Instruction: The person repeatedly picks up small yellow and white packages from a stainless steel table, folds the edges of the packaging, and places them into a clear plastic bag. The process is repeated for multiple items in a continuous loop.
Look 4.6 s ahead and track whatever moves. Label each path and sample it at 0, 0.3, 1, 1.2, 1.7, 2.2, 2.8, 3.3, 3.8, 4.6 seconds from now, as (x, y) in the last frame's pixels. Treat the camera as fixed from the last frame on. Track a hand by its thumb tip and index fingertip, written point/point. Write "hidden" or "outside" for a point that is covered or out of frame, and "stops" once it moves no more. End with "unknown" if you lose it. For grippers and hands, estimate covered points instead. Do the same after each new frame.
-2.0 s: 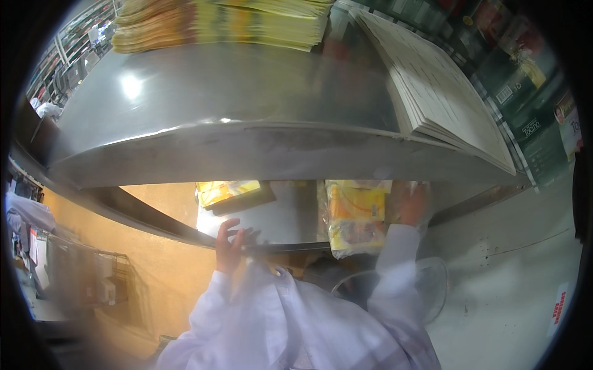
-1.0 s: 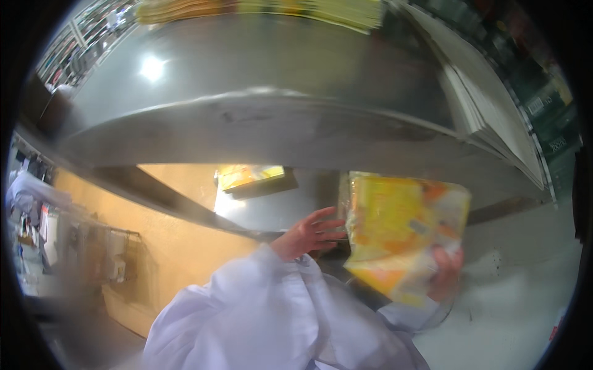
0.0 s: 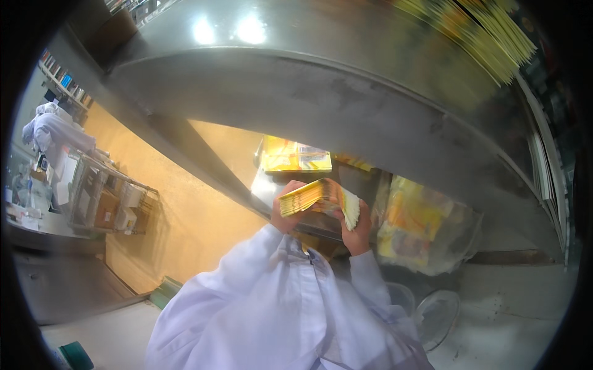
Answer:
stack of yellow and white pouches: (322, 196) (315, 215) (313, 228) (312, 227) (328, 222) (327, 188) (326, 182) (323, 185) stops
left hand: (316, 205)/(311, 188) (308, 224)/(302, 208) (303, 237)/(302, 224) (305, 236)/(304, 221) (313, 224)/(312, 214) (314, 198)/(306, 183) (305, 192)/(298, 180) (302, 196)/(295, 181) (308, 201)/(296, 183) (299, 208)/(295, 188)
right hand: (335, 212)/(346, 199) (329, 227)/(338, 217) (328, 247)/(329, 233) (330, 251)/(326, 233) (309, 244)/(304, 228) (340, 206)/(352, 191) (343, 200)/(356, 187) (342, 195)/(353, 186) (339, 204)/(351, 189) (337, 206)/(349, 193)

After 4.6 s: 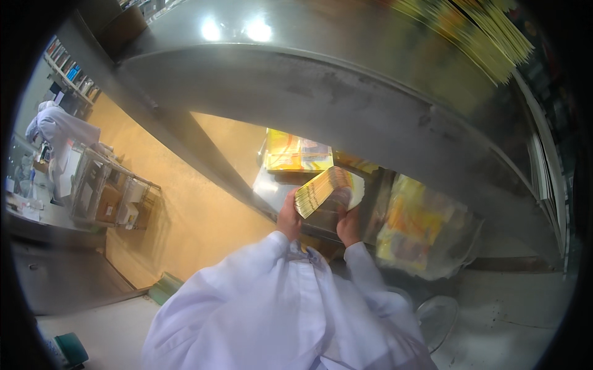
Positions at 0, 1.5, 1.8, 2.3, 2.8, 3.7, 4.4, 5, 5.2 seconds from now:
stack of yellow and white pouches: (329, 190) (326, 207) (328, 207) (321, 208) (322, 208) (327, 213) (324, 214) (305, 215) (305, 215)
left hand: (300, 209)/(297, 188) (302, 207)/(292, 190) (318, 213)/(322, 194) (327, 214)/(331, 207) (326, 210)/(326, 188) (323, 213)/(333, 202) (326, 215)/(328, 213) (311, 216)/(311, 209) (307, 214)/(311, 210)
right hand: (339, 208)/(351, 195) (343, 227)/(360, 208) (346, 221)/(360, 201) (342, 213)/(354, 195) (343, 217)/(356, 198) (348, 222)/(350, 216) (353, 213)/(372, 200) (334, 212)/(343, 199) (333, 215)/(340, 201)

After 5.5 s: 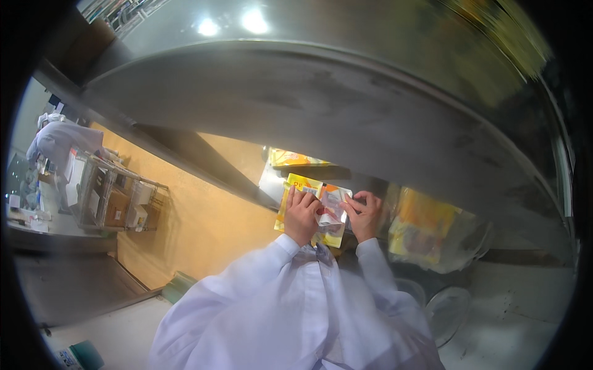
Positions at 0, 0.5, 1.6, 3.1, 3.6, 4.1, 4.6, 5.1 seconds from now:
right hand: (342, 207)/(346, 199) (345, 206)/(350, 196) (347, 204)/(347, 198) (342, 214)/(339, 206) (345, 211)/(343, 202) (346, 202)/(349, 191) (336, 203)/(342, 189) (345, 193)/(346, 190)

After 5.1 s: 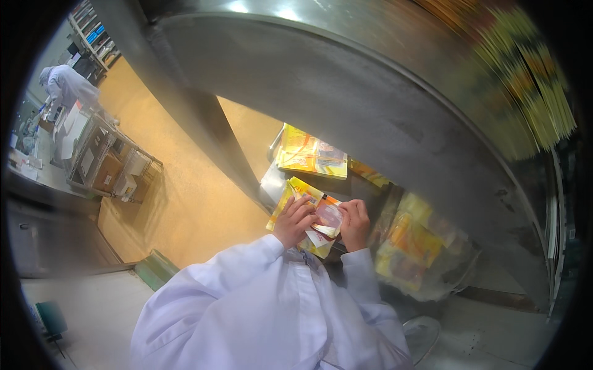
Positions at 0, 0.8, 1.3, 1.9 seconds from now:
right hand: (344, 208)/(346, 206) (428, 143)/(432, 144) (419, 153)/(423, 154) (343, 214)/(349, 211)

